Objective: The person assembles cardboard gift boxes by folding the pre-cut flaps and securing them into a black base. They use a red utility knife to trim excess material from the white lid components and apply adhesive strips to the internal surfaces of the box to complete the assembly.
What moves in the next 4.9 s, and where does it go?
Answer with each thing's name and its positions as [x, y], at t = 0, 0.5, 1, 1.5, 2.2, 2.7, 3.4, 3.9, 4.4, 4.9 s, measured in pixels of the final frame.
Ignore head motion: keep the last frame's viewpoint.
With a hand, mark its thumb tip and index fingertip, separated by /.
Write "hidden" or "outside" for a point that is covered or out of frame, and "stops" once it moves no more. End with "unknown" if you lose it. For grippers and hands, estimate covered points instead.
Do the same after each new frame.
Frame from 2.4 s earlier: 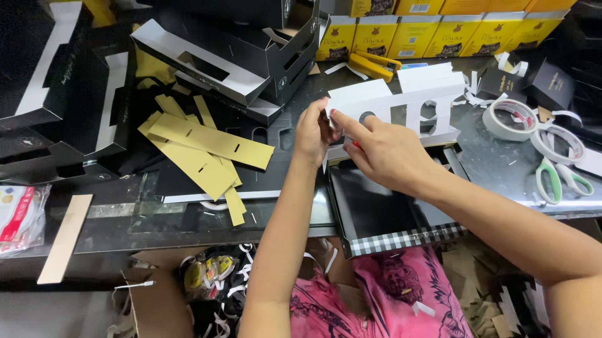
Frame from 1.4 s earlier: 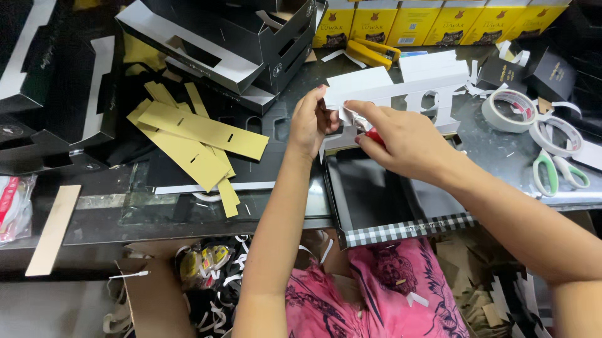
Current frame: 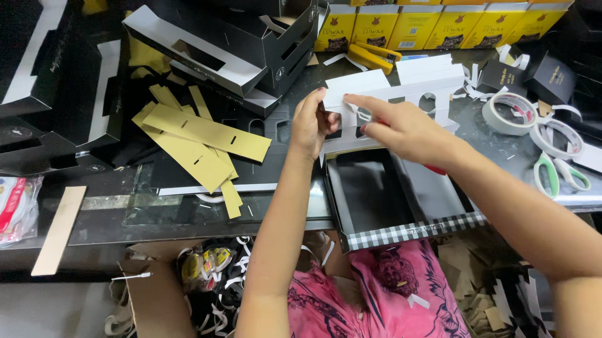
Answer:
black gift box with checkered edge: [395, 161] [395, 163] [395, 162] [392, 157] [396, 149] [401, 149] [399, 149] [418, 162] [405, 179] [400, 173]
red utility knife: [419, 158] [430, 146] [414, 143] [561, 96] [539, 168] [492, 138] stops
long white tape backing strip: hidden [388, 92] [380, 90] [513, 50] [459, 103] hidden hidden hidden [471, 103] [471, 103]
left hand: [324, 87]/[334, 93] [325, 88]/[333, 95] [325, 89]/[334, 94] [319, 90]/[321, 97] [323, 93]/[322, 84] [335, 104]/[325, 74] [329, 99]/[325, 62] [341, 133]/[354, 98] [327, 148]/[337, 141] [328, 146]/[335, 136]
right hand: [367, 128]/[345, 101] [362, 134]/[347, 96] [374, 111]/[348, 98] [579, 36]/[592, 19] [478, 117]/[488, 95] [483, 86]/[468, 80] [484, 80]/[468, 72] [426, 109]/[438, 50] [367, 174]/[350, 156] [359, 160]/[343, 145]

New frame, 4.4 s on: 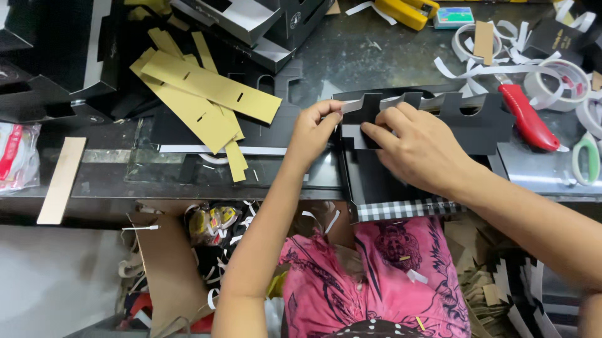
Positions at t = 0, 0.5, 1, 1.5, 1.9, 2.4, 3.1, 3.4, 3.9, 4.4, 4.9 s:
left hand: [339, 114]/[351, 106] [341, 111]/[350, 101] [340, 111]/[349, 102] [340, 111]/[349, 104] [341, 111]/[349, 103] [340, 111]/[350, 105] [355, 107]/[357, 103] [385, 110]/[390, 95] [386, 108]/[390, 98] [387, 105]/[391, 100] [384, 101]/[387, 100]
right hand: [382, 146]/[365, 125] [374, 129]/[358, 112] [372, 131]/[357, 114] [372, 130]/[357, 113] [370, 128]/[357, 113] [371, 128]/[358, 112] [439, 93]/[448, 59] [411, 113]/[421, 59] [402, 105]/[405, 75] [400, 105]/[407, 85] [441, 89]/[430, 57]

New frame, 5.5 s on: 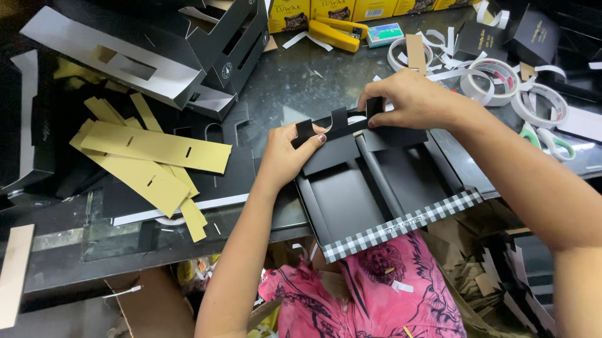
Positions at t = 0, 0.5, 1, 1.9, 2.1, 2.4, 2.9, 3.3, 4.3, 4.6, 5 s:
black gift box with checkered edge: [376, 172] [376, 169] [378, 173] [372, 175] [382, 172] [381, 165] [377, 165] [381, 166] [376, 167] [382, 168] [388, 166]
left hand: [325, 137]/[326, 129] [320, 136]/[322, 123] [390, 116]/[385, 103] [407, 106]/[395, 106] [420, 109]/[424, 74] [336, 125]/[315, 86] [314, 141]/[299, 159] [313, 131]/[297, 155] [292, 132]/[304, 121] [312, 133]/[316, 111] [332, 148]/[330, 113]
right hand: [371, 122]/[365, 108] [394, 101]/[389, 60] [403, 120]/[402, 74] [418, 107]/[421, 111] [424, 106]/[427, 113] [429, 109]/[430, 116] [432, 113]/[433, 118] [437, 110]/[435, 119] [422, 137]/[413, 108] [412, 103]/[413, 97] [411, 98]/[410, 74]

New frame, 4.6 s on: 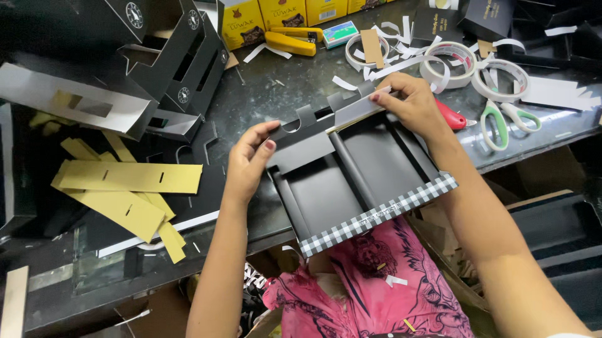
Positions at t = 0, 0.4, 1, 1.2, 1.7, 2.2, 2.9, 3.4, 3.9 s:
black gift box with checkered edge: [350, 167] [355, 166] [350, 169] [349, 169] [343, 171] [333, 178] [345, 164] [334, 131] [329, 122]
left hand: [273, 143]/[276, 121] [297, 155]/[289, 122] [278, 139]/[248, 104] [288, 142]/[272, 109] [285, 143]/[275, 116] [285, 173]/[254, 146] [281, 178]/[262, 164] [263, 174]/[255, 174] [250, 193]/[255, 196]
right hand: [371, 99]/[372, 93] [369, 94]/[364, 71] [325, 131]/[329, 124] [329, 131]/[333, 123] [336, 167]/[335, 135] [339, 183]/[333, 135] [360, 170]/[355, 133] [417, 149]/[412, 121] [423, 148]/[425, 133]

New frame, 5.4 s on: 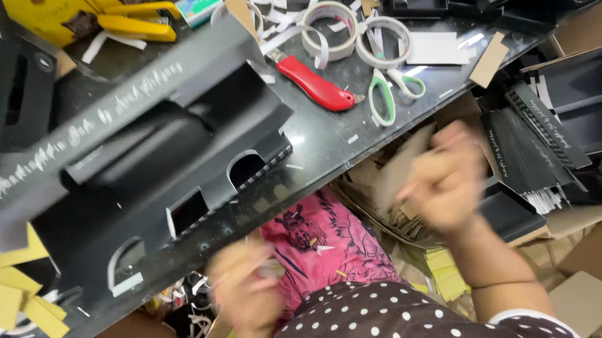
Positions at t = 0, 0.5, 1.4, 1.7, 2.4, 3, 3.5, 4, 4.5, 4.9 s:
notched brown cardboard piece: [403, 169] [290, 232] [262, 257] [289, 262] [282, 266] [284, 268] [300, 272] stops
white and black paper wrapper: [433, 48] [433, 48] [444, 55] [317, 252] [282, 269] [285, 270] [301, 274] stops
left hand: [240, 280]/[235, 254] [289, 235]/[307, 225] [263, 256]/[270, 253] [286, 266]/[282, 262] [287, 270]/[277, 254] [277, 278]/[282, 266] [296, 284]/[297, 272] [300, 281]/[303, 289] [300, 287]/[305, 293] [307, 293]/[310, 290]
right hand: [408, 173]/[432, 136] [451, 69]/[436, 53] [446, 119]/[434, 116] [345, 240]/[331, 239] [304, 255]/[301, 225] [309, 255]/[303, 227] [309, 243]/[309, 235] [308, 242]/[307, 233] [318, 254]/[310, 246] [312, 246]/[313, 251]

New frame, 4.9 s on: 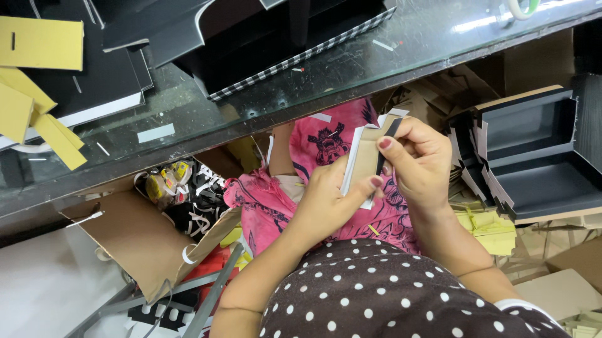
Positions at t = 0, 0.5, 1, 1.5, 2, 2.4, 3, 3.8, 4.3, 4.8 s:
notched brown cardboard piece: [367, 160] [372, 159] [372, 162] [372, 163] [374, 155] [379, 154] [377, 165] [363, 164] [372, 159] [370, 164]
white and black paper wrapper: [368, 161] [373, 161] [374, 163] [373, 163] [376, 157] [381, 155] [376, 167] [364, 165] [373, 160] [371, 165]
left hand: [374, 180]/[373, 181] [379, 181]/[383, 179] [369, 162]/[386, 178] [364, 169]/[381, 156] [363, 157]/[364, 145] [366, 159]/[370, 148] [374, 168]/[368, 154] [360, 155]/[361, 149] [359, 153]/[360, 153] [355, 153]/[363, 152]
right hand: [384, 137]/[382, 144] [396, 129]/[393, 150] [397, 128]/[393, 151] [391, 132]/[393, 151] [393, 128]/[391, 148] [398, 122]/[396, 141] [386, 131]/[386, 149] [378, 130]/[380, 149] [367, 142]/[378, 149] [366, 140]/[377, 147]

